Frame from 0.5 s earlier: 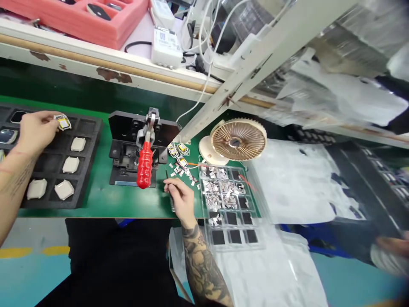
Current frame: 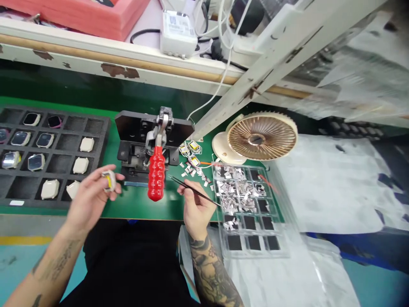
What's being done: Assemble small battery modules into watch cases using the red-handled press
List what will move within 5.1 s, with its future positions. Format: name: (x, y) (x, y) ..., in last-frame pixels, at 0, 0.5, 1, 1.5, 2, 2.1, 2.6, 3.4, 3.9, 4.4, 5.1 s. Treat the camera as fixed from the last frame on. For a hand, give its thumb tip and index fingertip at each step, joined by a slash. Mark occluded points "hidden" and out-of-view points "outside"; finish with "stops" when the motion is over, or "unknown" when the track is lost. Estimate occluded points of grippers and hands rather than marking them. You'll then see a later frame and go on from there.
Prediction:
watch case with yellow-labelled insert: (110, 180) (144, 189) (145, 188) (141, 188) (142, 188) (141, 187) (140, 188) (145, 190) (147, 192) (150, 194) (155, 199)
black tweezers: (195, 191) (166, 194) (165, 195) (169, 195) (167, 193) (168, 193) (167, 199) (212, 150) (172, 183) stops
left hand: (111, 178)/(116, 167) (149, 192)/(152, 184) (149, 191)/(151, 183) (146, 190)/(147, 178) (147, 193)/(147, 179) (147, 192)/(148, 180) (143, 190)/(140, 188) (143, 192)/(140, 183) (150, 196)/(148, 189) (151, 199)/(152, 191) (157, 201)/(158, 200)
right hand: (186, 189)/(185, 182) (159, 195)/(157, 191) (157, 193)/(154, 190) (164, 197)/(162, 193) (156, 192)/(155, 187) (156, 192)/(155, 187) (161, 200)/(159, 194) (212, 155)/(209, 152) (190, 194)/(191, 180) (229, 170)/(228, 171) (175, 195)/(170, 189)

